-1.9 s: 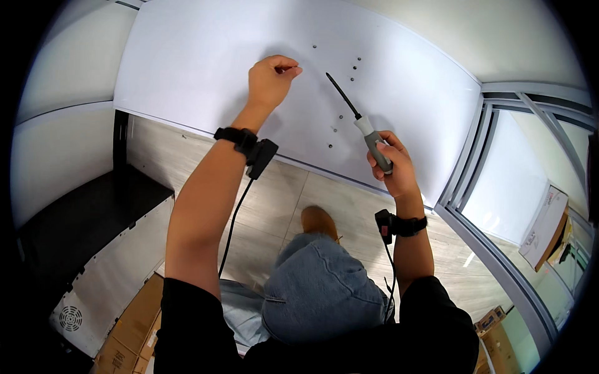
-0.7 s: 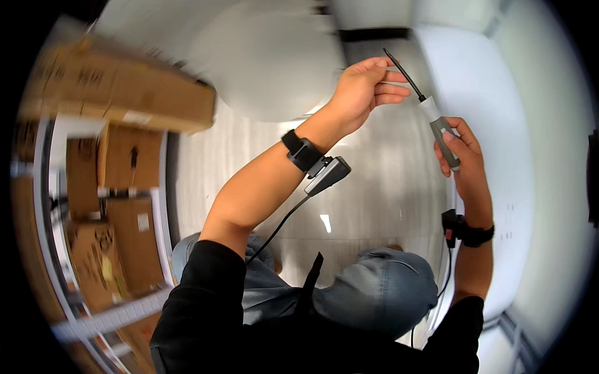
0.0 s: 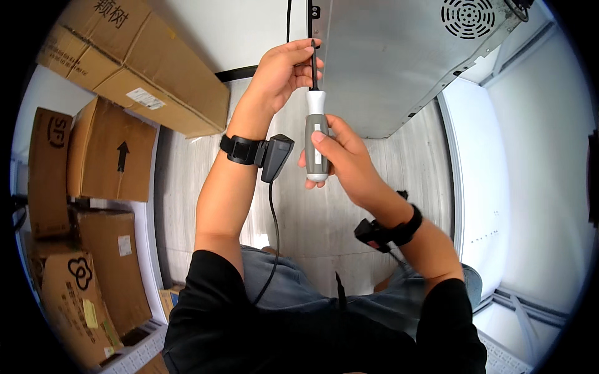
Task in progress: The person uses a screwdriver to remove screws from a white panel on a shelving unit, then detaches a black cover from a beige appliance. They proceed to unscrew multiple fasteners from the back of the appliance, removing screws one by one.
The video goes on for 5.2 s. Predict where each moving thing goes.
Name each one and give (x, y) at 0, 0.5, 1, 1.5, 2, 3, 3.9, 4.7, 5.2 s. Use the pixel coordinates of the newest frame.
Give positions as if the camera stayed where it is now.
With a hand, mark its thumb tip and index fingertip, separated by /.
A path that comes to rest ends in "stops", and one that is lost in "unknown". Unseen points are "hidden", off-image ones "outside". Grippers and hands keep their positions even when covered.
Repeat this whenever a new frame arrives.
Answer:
gray and white screwdriver: (316, 110) (330, 105) (333, 100) (335, 94) (330, 106) stops
left hand: (309, 49)/(321, 45) (323, 46)/(335, 44) (328, 44)/(339, 43) (331, 47)/(340, 44) (339, 60)/(334, 49) (342, 77)/(334, 55) (342, 86)/(339, 66) (343, 77)/(339, 61) (339, 71)/(332, 53)
right hand: (319, 132)/(309, 127) (342, 122)/(319, 118) (349, 116)/(324, 115) (362, 102)/(324, 102) (313, 128)/(324, 120) (323, 136)/(322, 117) (312, 147)/(322, 130) (318, 151)/(316, 127) (322, 151)/(322, 127)

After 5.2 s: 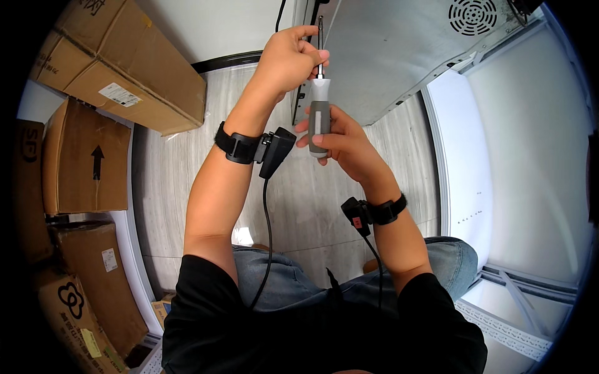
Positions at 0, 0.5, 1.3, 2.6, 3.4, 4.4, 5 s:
gray and white screwdriver: (320, 91) (319, 91) (417, 116) (469, 224) (457, 191) (338, 157) (347, 154)
small metal screw: (321, 17) (321, 17) (364, 44) (465, 191) hidden hidden hidden
left hand: (326, 52)/(317, 35) (330, 51)/(318, 28) (382, 34)/(389, 43) (465, 193)/(467, 191) (439, 166)/(438, 165) (340, 97)/(348, 99) (341, 90)/(352, 97)
right hand: (312, 135)/(309, 111) (304, 140)/(311, 114) (432, 167)/(415, 138) (466, 235)/(465, 231) (462, 203)/(457, 203) (340, 176)/(325, 178) (357, 169)/(332, 170)

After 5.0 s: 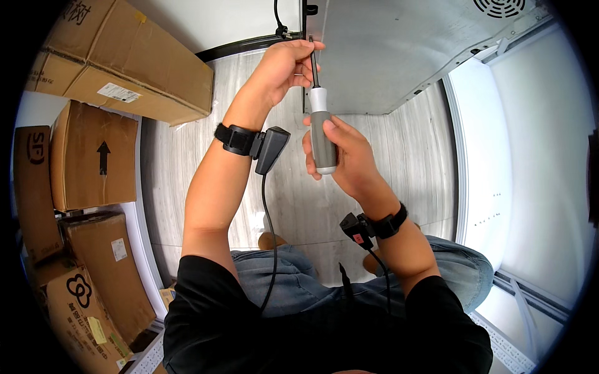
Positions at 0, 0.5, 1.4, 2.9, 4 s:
gray and white screwdriver: (318, 104) (318, 105) (312, 107) (317, 108) (436, 34)
small metal screw: (311, 36) (313, 36) (317, 34) (315, 32) outside
left hand: (309, 43)/(324, 49) (323, 52)/(317, 57) (325, 59)/(321, 50) (329, 60)/(320, 49) outside
right hand: (330, 118)/(307, 123) (308, 131)/(316, 124) (295, 152)/(302, 135) (300, 157)/(303, 134) (387, 112)/(376, 97)

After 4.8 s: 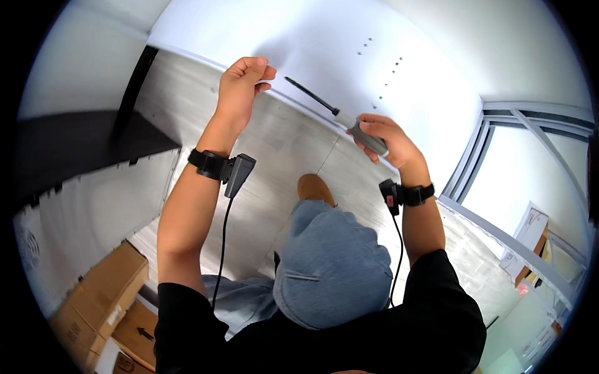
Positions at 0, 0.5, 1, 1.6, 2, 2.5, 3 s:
gray and white screwdriver: (343, 119) (413, 108) (404, 104) (224, 248) (162, 306) stops
small metal screw: (120, 18) (296, 38) (367, 71) hidden hidden hidden hidden
left hand: (267, 59)/(270, 63) (370, 71)/(370, 69) (365, 73)/(364, 65) (130, 242)/(149, 213) (119, 272)/(123, 258) (123, 271)/(131, 260) (121, 270)/(130, 261)
right hand: (364, 119)/(354, 130) (422, 118)/(408, 121) (413, 113)/(400, 117) (259, 259)/(266, 252) (168, 316)/(188, 308) (175, 321)/(183, 316) (174, 318)/(178, 316)

